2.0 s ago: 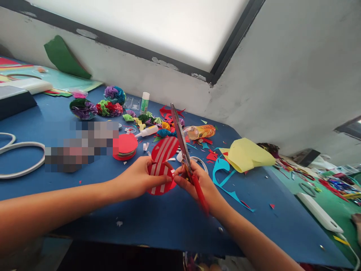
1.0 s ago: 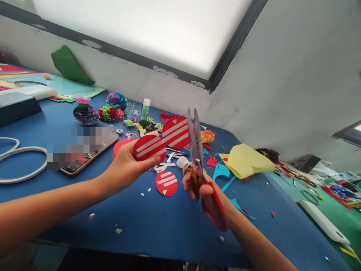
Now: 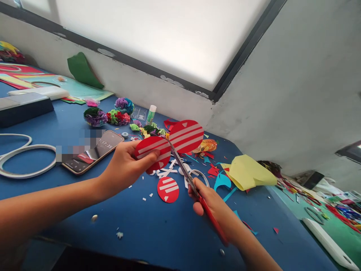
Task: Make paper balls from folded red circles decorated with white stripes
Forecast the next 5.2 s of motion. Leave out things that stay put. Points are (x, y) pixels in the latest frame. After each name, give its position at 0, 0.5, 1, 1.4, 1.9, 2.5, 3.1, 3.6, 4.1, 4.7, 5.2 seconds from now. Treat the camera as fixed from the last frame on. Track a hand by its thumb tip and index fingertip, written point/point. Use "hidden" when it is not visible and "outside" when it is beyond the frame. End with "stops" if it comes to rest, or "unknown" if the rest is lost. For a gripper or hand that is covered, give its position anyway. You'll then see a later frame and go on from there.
scissors with red and yellow handles: (191, 183) (190, 185) (191, 186) (194, 177) (199, 173) (187, 179) (211, 173) (210, 206) (225, 204) stops
red paper circle with white stripes: (186, 136) (189, 143) (189, 143) (178, 152) (167, 160) (167, 160) (167, 160) (167, 160) (167, 158) (173, 155) (175, 169)
red paper circle with white stripes: (153, 153) (157, 161) (156, 160) (157, 159) (155, 175) (148, 194) (152, 198) hidden hidden (140, 188) (140, 188)
stack of plain red paper circles: (127, 154) (127, 154) (127, 154) (127, 154) (127, 154) (127, 154) (127, 154) (127, 154) (127, 154) (132, 152) (139, 159)
left hand: (161, 153)/(160, 156) (165, 161)/(164, 168) (164, 159)/(164, 165) (163, 160)/(165, 159) (162, 174)/(163, 173) (158, 153)/(158, 150) (163, 211)/(170, 188) (156, 197)/(167, 189) (152, 187)/(168, 184) (133, 162)/(136, 147) (140, 169)/(144, 154)
right hand: (182, 197)/(193, 196) (183, 197)/(191, 196) (185, 198)/(192, 198) (190, 187)/(195, 190) (196, 181)/(200, 182) (192, 188)/(195, 183) (209, 186)/(214, 183) (222, 218)/(217, 205) (167, 160)/(170, 153) (174, 153)/(174, 151) (178, 170)/(178, 164)

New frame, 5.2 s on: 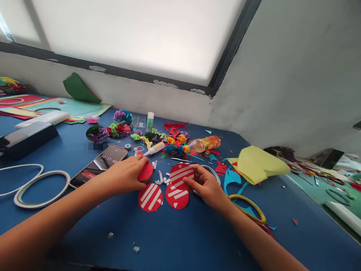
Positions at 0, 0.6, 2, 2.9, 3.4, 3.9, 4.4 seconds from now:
red paper circle with white stripes: (182, 175) (190, 173) (186, 195) (187, 196) (187, 200) (192, 199) (181, 194)
stack of plain red paper circles: (144, 172) (168, 207) stops
left hand: (148, 181)/(149, 164) (162, 215)/(181, 195) (177, 193)/(181, 192) (178, 191)/(181, 190) (177, 194)/(178, 199) (182, 195)/(181, 196) (180, 195)/(181, 198)
right hand: (184, 178)/(184, 171) (193, 173)/(193, 168) (186, 196)/(179, 195) (187, 195)/(181, 195) (185, 197)/(186, 188) (192, 189)/(195, 185) (186, 195)/(182, 190)

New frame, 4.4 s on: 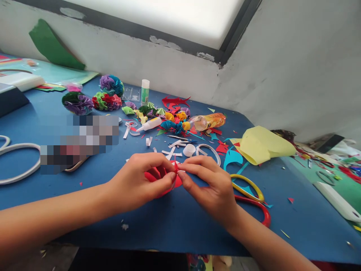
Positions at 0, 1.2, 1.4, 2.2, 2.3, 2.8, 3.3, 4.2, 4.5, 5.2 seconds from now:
red paper circle with white stripes: (175, 173) (183, 183) (182, 183) (175, 179) (175, 179) (175, 181) (181, 181) (183, 165) (178, 171) (176, 180)
left hand: (174, 174)/(175, 178) (178, 173)/(176, 181) (176, 167)/(177, 173) (174, 177)/(177, 179) (174, 179)/(176, 182) (173, 182)/(177, 188) (177, 173)/(176, 177) (172, 164)/(170, 168) (172, 170)/(172, 173) (175, 187)/(180, 190)
right hand: (181, 174)/(177, 168) (185, 175)/(188, 164) (188, 171)/(191, 167) (183, 174)/(178, 173) (183, 176)/(178, 175) (184, 180)/(179, 178) (205, 157)/(202, 163) (191, 161)/(196, 158) (185, 170)/(180, 163) (183, 182)/(178, 182)

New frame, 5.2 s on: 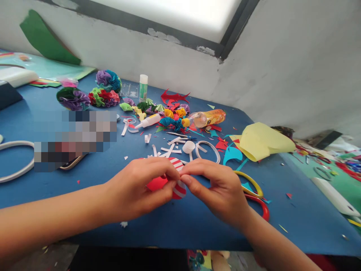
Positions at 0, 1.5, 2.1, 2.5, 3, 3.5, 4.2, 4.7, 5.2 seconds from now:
red paper circle with white stripes: (175, 178) (174, 178) (174, 181) (175, 182) (176, 182) (176, 176) (177, 174) (176, 157) (177, 166)
left hand: (174, 184)/(179, 187) (176, 180)/(178, 184) (177, 186)/(179, 191) (178, 186)/(179, 193) (177, 185)/(180, 188) (177, 175)/(179, 178) (175, 175)/(179, 174) (166, 147)/(166, 146) (178, 165)/(175, 165)
right hand: (183, 179)/(178, 179) (182, 177)/(178, 177) (182, 181)/(179, 183) (186, 181)/(181, 186) (186, 175)/(185, 179) (186, 176)/(188, 175) (196, 158)/(195, 168) (217, 130)/(214, 139) (184, 170)/(180, 165)

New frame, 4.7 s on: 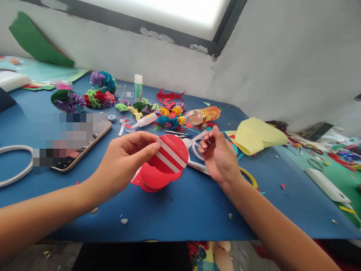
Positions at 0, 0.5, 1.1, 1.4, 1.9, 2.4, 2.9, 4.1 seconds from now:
red paper circle with white stripes: (171, 154) (173, 163) (172, 172) (171, 174) (171, 174) (174, 147) (170, 151) (173, 163)
left hand: (161, 145)/(161, 144) (173, 162)/(171, 162) (170, 172)/(175, 176) (171, 174)/(176, 176) (171, 173)/(176, 175) (162, 142)/(161, 145) (158, 140)/(158, 141) (169, 155)/(165, 159)
right hand: (210, 127)/(209, 135) (180, 166)/(175, 161) (178, 174)/(176, 172) (180, 174)/(175, 172) (181, 173)/(176, 172) (212, 140)/(211, 146) (197, 134)/(196, 137) (186, 151)/(188, 149)

